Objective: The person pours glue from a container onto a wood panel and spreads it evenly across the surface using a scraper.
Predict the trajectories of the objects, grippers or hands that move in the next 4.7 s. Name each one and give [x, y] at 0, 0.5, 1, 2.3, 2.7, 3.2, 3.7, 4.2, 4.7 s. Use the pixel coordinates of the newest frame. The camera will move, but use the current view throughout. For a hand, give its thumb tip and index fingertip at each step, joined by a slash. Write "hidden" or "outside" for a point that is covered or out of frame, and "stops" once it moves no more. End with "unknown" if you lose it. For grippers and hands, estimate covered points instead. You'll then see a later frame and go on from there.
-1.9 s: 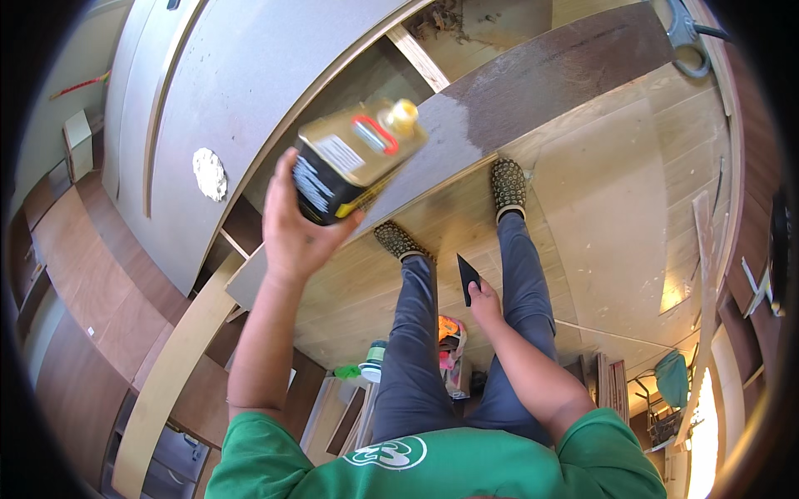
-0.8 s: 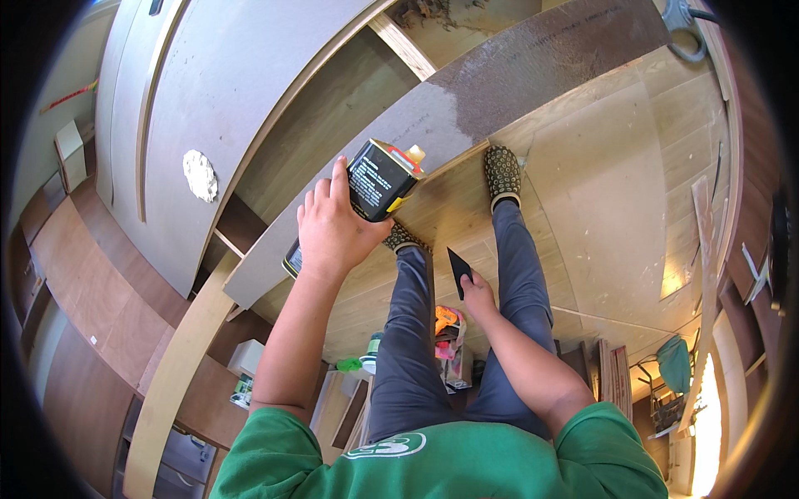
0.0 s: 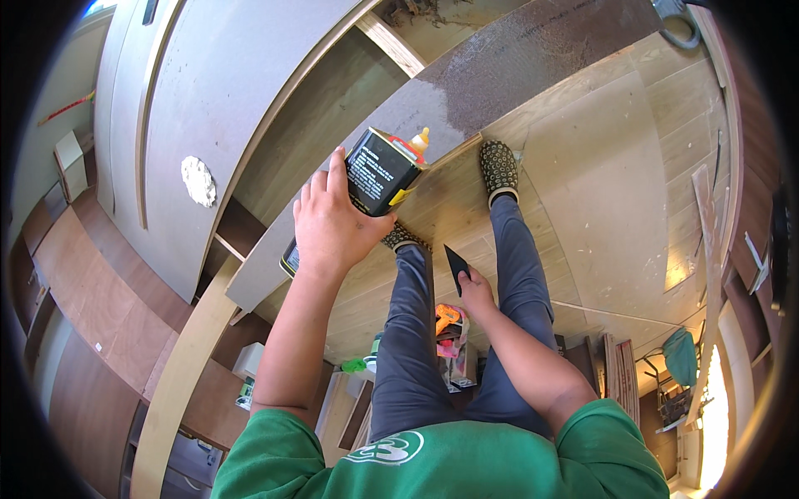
black and gold glue can: [365, 186] [347, 202] [335, 224] [329, 247] [330, 240] [311, 244] [214, 104] hidden hidden
dark blue scraper: [457, 268] [458, 268] [462, 258] [414, 211] [422, 220] [476, 187] [473, 186] [481, 172] [478, 161]
left hand: [383, 215]/[336, 150] [364, 231]/[316, 170] [336, 263]/[294, 219] [321, 285]/[283, 247] [318, 279]/[280, 240] [301, 273]/[257, 241] [225, 120]/[198, 114] [222, 60]/[191, 72] [285, 117]/[244, 118]
right hand: [459, 271]/[457, 265] [460, 272]/[458, 264] [467, 263]/[464, 257] [414, 200]/[414, 193] [425, 202]/[419, 194] [493, 175]/[484, 161] [488, 181]/[481, 168] [493, 167]/[492, 157] [490, 151]/[490, 144]

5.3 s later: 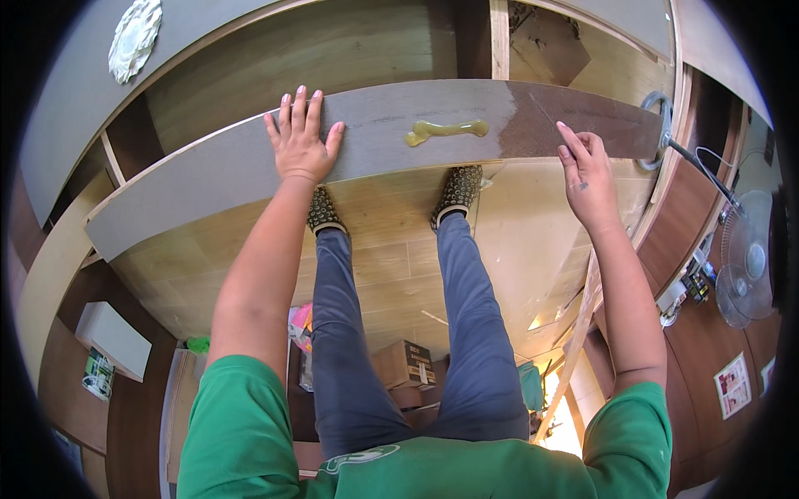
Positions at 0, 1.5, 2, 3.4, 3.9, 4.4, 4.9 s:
dark blue scraper: [549, 119] [515, 103] [503, 124] [532, 120] [501, 121] [495, 96] [493, 66]
right hand: [562, 148]/[560, 124] [516, 106]/[535, 93] [508, 128]/[527, 119] [532, 121]/[555, 122] [514, 126]/[521, 120] [507, 96]/[515, 87] [506, 64]/[518, 55]

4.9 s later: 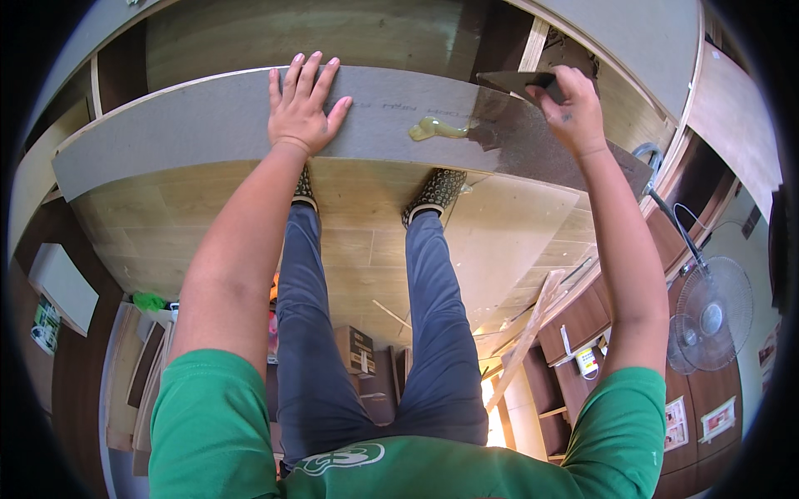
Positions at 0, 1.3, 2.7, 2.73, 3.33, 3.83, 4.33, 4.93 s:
dark blue scraper: [521, 85] [455, 97] [393, 105] [394, 106] [394, 38] [472, 150] [472, 164] [452, 218]
right hand: [534, 88]/[548, 83] [464, 104]/[475, 93] [411, 106]/[423, 94] [411, 106]/[423, 94] [400, 37]/[426, 24] [477, 150]/[487, 146] [478, 165]/[470, 174] [461, 215]/[437, 214]

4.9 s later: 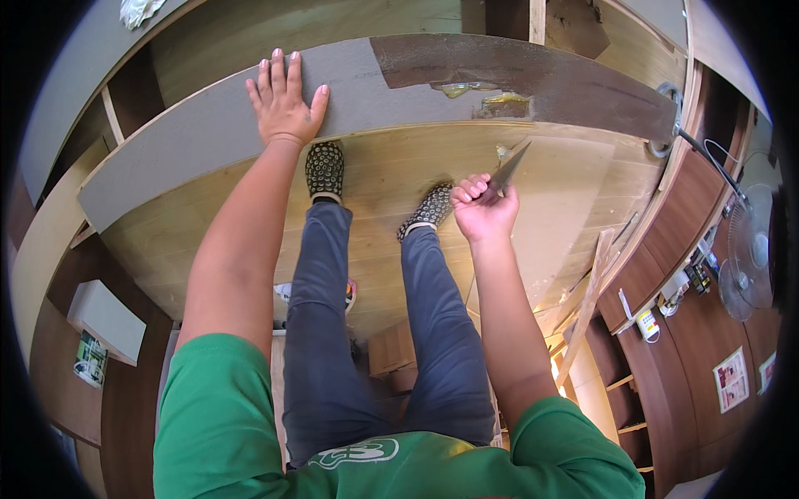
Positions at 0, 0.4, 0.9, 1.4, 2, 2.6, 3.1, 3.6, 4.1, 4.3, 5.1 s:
dark blue scraper: [503, 175] [439, 147] [442, 169] [559, 184] [562, 79] [549, 107] [533, 129] [523, 99] [496, 116] [475, 147] [475, 77]
right hand: [511, 170]/[487, 173] [444, 151]/[438, 150] [447, 174]/[455, 176] [558, 195]/[567, 183] [578, 99]/[571, 78] [564, 130]/[552, 107] [548, 154]/[536, 125] [537, 116]/[529, 98] [514, 143]/[504, 116] [497, 165]/[487, 140] [486, 103]/[482, 85]

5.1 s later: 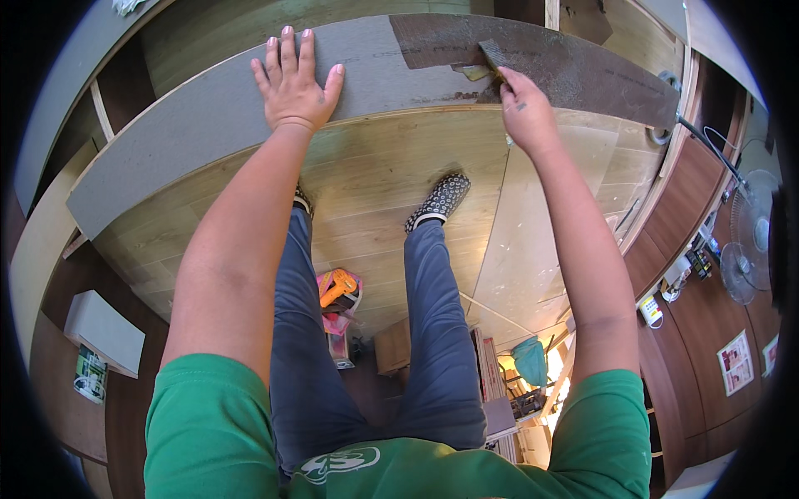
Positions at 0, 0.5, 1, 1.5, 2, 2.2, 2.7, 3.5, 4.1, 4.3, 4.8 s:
dark blue scraper: [493, 60] [425, 133] [449, 66] [403, 86] [423, 121] [420, 77] [435, 87] [406, 31] [391, 102] [446, 80] [359, 46]
right hand: [505, 86]/[500, 69] [447, 151]/[437, 129] [460, 77]/[459, 62] [415, 119]/[416, 89] [428, 129]/[423, 117] [425, 80]/[421, 73] [438, 76]/[439, 74] [409, 14]/[405, 12] [386, 115]/[396, 93] [444, 78]/[440, 76] [357, 32]/[352, 41]

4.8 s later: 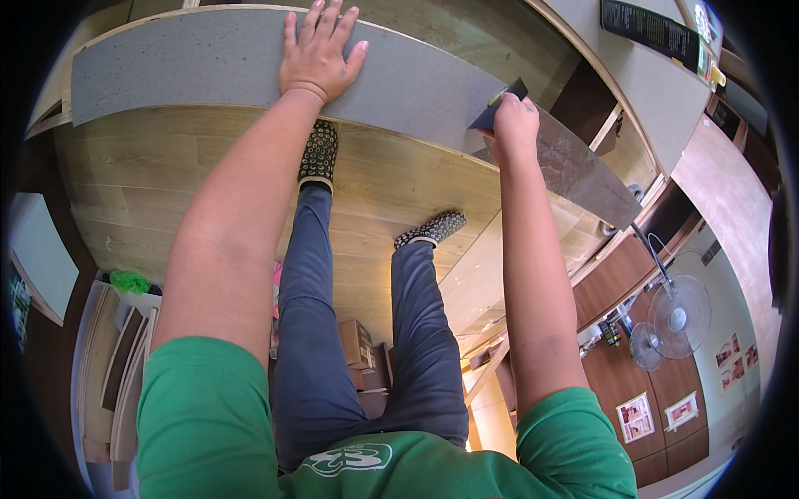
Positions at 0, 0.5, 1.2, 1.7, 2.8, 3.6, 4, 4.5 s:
dark blue scraper: [499, 106] [505, 116] [487, 105] [491, 110] [397, 106] [579, 183] [520, 142] [405, 120]
right hand: [506, 97]/[495, 98] [501, 127]/[503, 112] [480, 129]/[488, 115] [483, 138]/[496, 110] [406, 140]/[421, 112] [573, 188]/[575, 180] [508, 161]/[520, 144] [403, 154]/[416, 127]

